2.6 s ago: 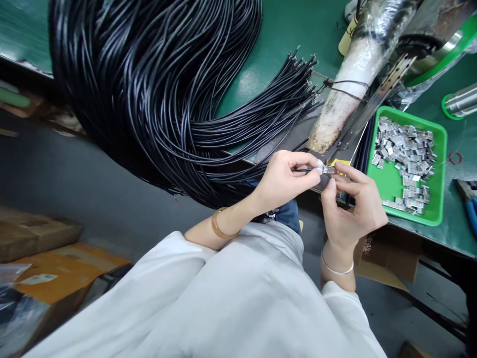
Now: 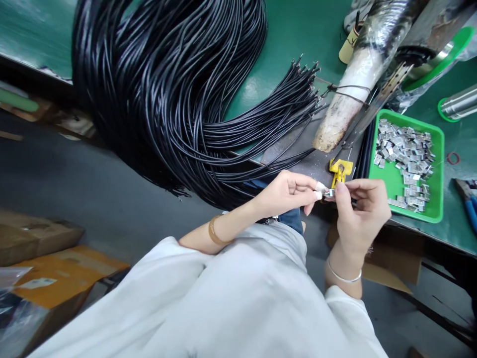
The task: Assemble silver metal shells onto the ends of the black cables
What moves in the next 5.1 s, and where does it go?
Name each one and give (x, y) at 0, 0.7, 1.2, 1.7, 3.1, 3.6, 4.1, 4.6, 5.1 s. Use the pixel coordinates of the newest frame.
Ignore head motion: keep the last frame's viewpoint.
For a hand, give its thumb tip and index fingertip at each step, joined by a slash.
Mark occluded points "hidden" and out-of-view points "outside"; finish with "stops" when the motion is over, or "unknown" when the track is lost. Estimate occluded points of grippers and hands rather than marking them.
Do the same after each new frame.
black cable: (307, 191) (304, 186) (306, 189) (306, 183) (307, 167) (306, 191) hidden hidden hidden
silver metal shell: (329, 193) (338, 182) (330, 183) (334, 180) (333, 167) (330, 198) hidden hidden hidden
black cable: hidden hidden hidden hidden hidden hidden hidden (291, 136) (272, 136)
thin solder wire: (349, 156) (350, 154) (357, 158) hidden (352, 151) (355, 154) (391, 148) hidden hidden
left hand: (327, 198)/(328, 201) (326, 191)/(329, 189) (322, 191)/(331, 188) (331, 185)/(324, 189) (329, 169)/(323, 177) (324, 199)/(320, 203) (294, 165)/(298, 156) (285, 139)/(294, 127) (282, 133)/(281, 136)
right hand: (337, 184)/(344, 189) (346, 184)/(351, 185) (327, 189)/(327, 193) unknown

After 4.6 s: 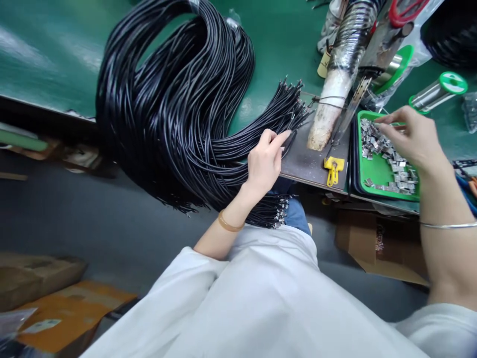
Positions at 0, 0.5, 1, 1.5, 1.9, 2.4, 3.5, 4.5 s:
black cable: (286, 142) (270, 144) (279, 141) (308, 178) (311, 177) (311, 180) (307, 168) (306, 168)
silver metal shell: hidden hidden hidden (400, 186) (335, 173) (330, 170) (330, 164) (326, 167)
thin solder wire: hidden hidden hidden (368, 130) (356, 138) (340, 149) hidden hidden
left hand: (282, 145)/(288, 134) (278, 140)/(278, 143) (287, 144)/(282, 141) (321, 182)/(321, 180) (330, 182)/(325, 184) (335, 183)/(324, 193) (324, 167)/(324, 170) (323, 171)/(322, 176)
right hand: (379, 125)/(382, 124) (400, 153)/(409, 149) (379, 176)/(382, 178) (406, 174)/(419, 182) (336, 179)/(336, 178) (330, 181)/(330, 179) (328, 178)/(330, 181) (329, 174)/(329, 173)

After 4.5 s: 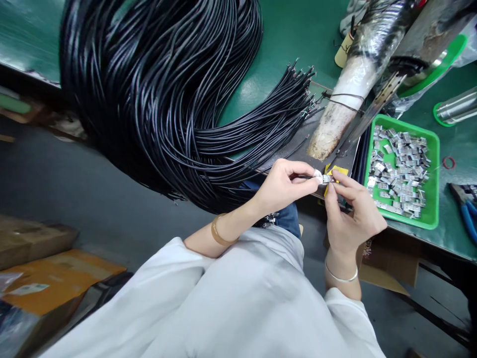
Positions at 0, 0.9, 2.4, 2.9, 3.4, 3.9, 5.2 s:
black cable: (303, 176) (305, 176) (305, 179) (306, 173) (305, 178) (302, 181) (305, 187)
left hand: (322, 184)/(320, 188) (321, 184)/(322, 186) (331, 191)/(318, 191) (323, 178)/(323, 181) (321, 183)/(319, 186) (322, 183)/(321, 187) (328, 198)/(319, 199)
right hand: (329, 187)/(329, 187) (330, 186)/(329, 188) (344, 191)/(346, 197) (328, 185)/(329, 186) (328, 188)/(330, 190) (329, 187)/(332, 190) (336, 194)/(342, 198)

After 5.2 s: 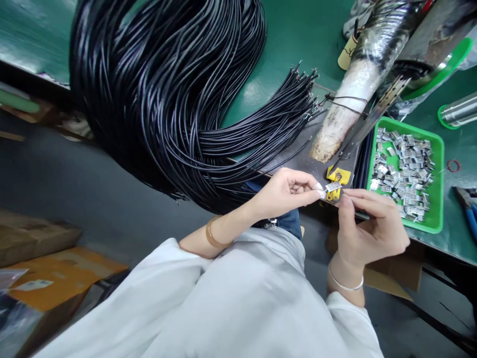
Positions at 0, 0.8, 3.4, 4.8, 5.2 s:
black cable: (307, 189) (305, 177) hidden hidden hidden
black cable: hidden hidden (285, 138) (301, 181) (306, 187)
thin solder wire: hidden hidden hidden (401, 136) (344, 164)
left hand: (330, 200)/(320, 201) (325, 184)/(326, 186) (284, 148)/(288, 129) (321, 188)/(316, 186) (329, 200)/(323, 198)
right hand: (338, 196)/(345, 201) (330, 187)/(330, 187) unknown

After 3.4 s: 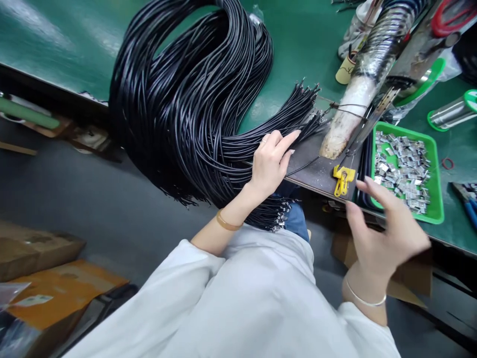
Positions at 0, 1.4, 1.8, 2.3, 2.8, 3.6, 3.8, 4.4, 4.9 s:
black cable: (295, 141) (312, 178) (317, 183) (318, 190) (319, 193) (314, 181) (313, 179) (315, 176) (318, 173)
thin solder wire: hidden (397, 137) (350, 161) (350, 166) (351, 168) (354, 168) (354, 168) hidden hidden
left hand: (296, 150)/(297, 134) (331, 183)/(326, 182) (340, 193)/(333, 193) (336, 192)/(332, 198) (338, 197)/(332, 201) (332, 186)/(325, 187) (333, 183)/(328, 188) (332, 181)/(331, 184) (332, 177)/(330, 180)

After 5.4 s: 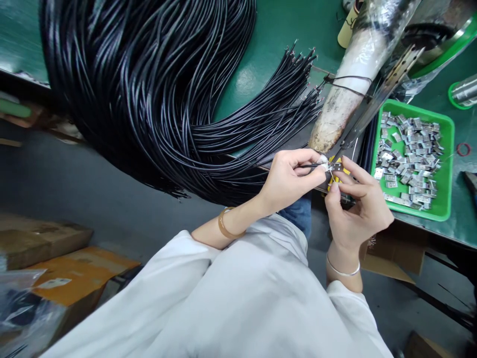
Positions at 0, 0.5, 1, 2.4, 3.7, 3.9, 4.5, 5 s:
black cable: (309, 165) (308, 168) (305, 177) (305, 168) (303, 186) (302, 181) (304, 168) (305, 173)
silver metal shell: (335, 167) (334, 169) (329, 176) (332, 166) (326, 194) (334, 182) (333, 165) (331, 171)
left hand: (325, 168)/(325, 172) (328, 171)/(327, 174) (326, 181)/(321, 183) (320, 171)/(326, 172) (323, 195)/(320, 201) (327, 185)/(325, 189) (326, 167)/(327, 173) (323, 172)/(323, 179)
right hand: (330, 186)/(334, 187) (330, 183)/(335, 183) (331, 186)/(334, 185) (331, 182)/(333, 184) (335, 185)/(340, 185) (340, 183)/(342, 182) (331, 178)/(333, 175) (332, 183)/(335, 182)

